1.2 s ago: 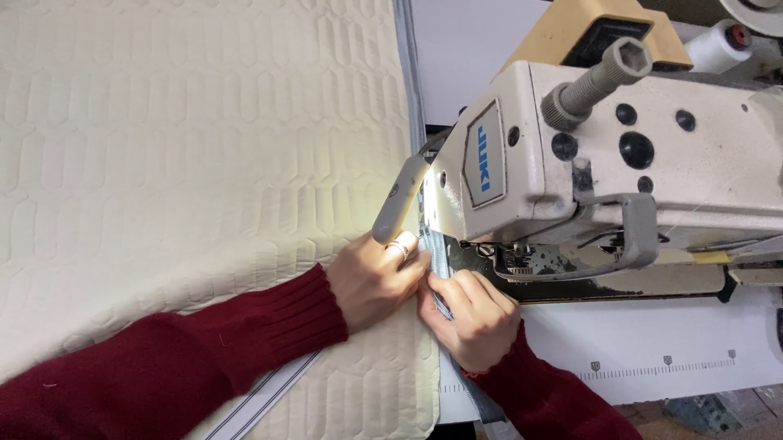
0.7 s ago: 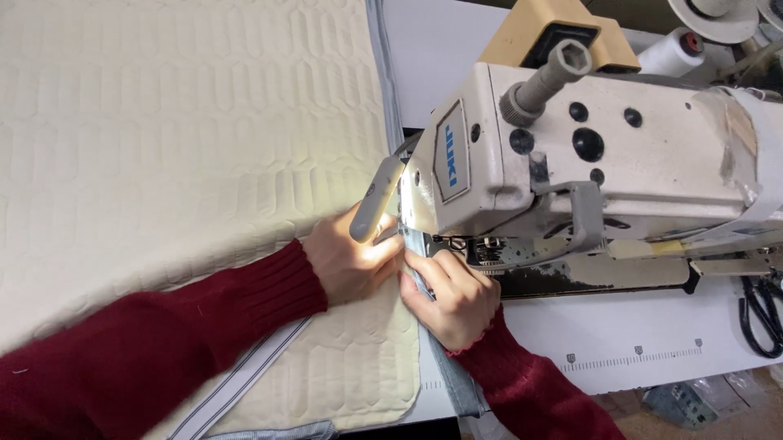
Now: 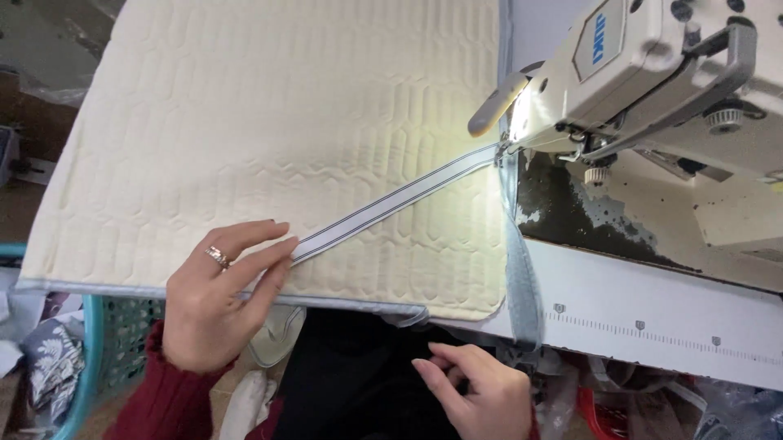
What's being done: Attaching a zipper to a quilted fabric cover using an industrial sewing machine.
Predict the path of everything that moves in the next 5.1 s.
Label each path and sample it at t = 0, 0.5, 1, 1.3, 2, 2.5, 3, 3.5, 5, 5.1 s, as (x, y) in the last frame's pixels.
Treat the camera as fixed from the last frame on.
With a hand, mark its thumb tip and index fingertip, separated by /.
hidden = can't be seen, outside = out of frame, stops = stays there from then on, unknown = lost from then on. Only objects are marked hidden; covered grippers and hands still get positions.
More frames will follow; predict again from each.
cream quilted fabric cover: (300, 134) (301, 150) (293, 151) (291, 135) (284, 132) (277, 131) (267, 127) (295, 119) (344, 84) (351, 84)
light blue zipper tape: (524, 275) (522, 293) (520, 298) (517, 299) (518, 292) (522, 293) (522, 293) (520, 271) (518, 236) (514, 234)
white strap with dark stripes: (394, 202) (379, 214) stops
left hand: (284, 254)/(291, 242) (212, 284)/(204, 276) (386, 303)/(437, 305) (424, 289)/(457, 305) (431, 288)/(463, 306) (404, 250)/(433, 233) (464, 300)/(473, 288) (519, 265)/(493, 206) (484, 244)/(497, 225) (483, 244)/(500, 223)
right hand: (419, 362)/(430, 348) (429, 357)/(407, 377) (428, 367)/(420, 383) (404, 357)/(401, 383) (340, 350)/(351, 378) (260, 421)/(275, 363) (524, 273)/(545, 267) (507, 311)/(512, 303) (525, 271)/(517, 258) (518, 269)/(511, 258)

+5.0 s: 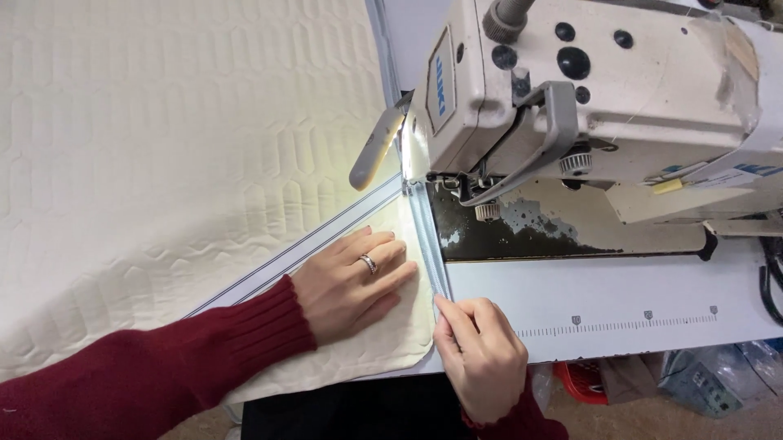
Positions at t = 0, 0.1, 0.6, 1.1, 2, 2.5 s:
cream quilted fabric cover: (196, 165) (206, 162) (221, 158) (231, 150) (227, 106) (223, 92)
light blue zipper tape: (437, 271) (433, 270) (431, 268) (426, 264) (419, 227) (427, 246)
white strap with dark stripes: (294, 257) (294, 257) (294, 257) (294, 257) (273, 207) (281, 176)
left hand: (402, 292)/(411, 269) (401, 291)/(413, 266) (404, 291)/(418, 270) (400, 282)/(416, 264) (391, 225)/(397, 222) (391, 206)/(400, 203)
right hand: (451, 307)/(439, 297) (443, 307)/(433, 298) (442, 307)/(430, 297) (431, 304)/(423, 297) (405, 276)/(412, 255) (408, 244)/(410, 219)

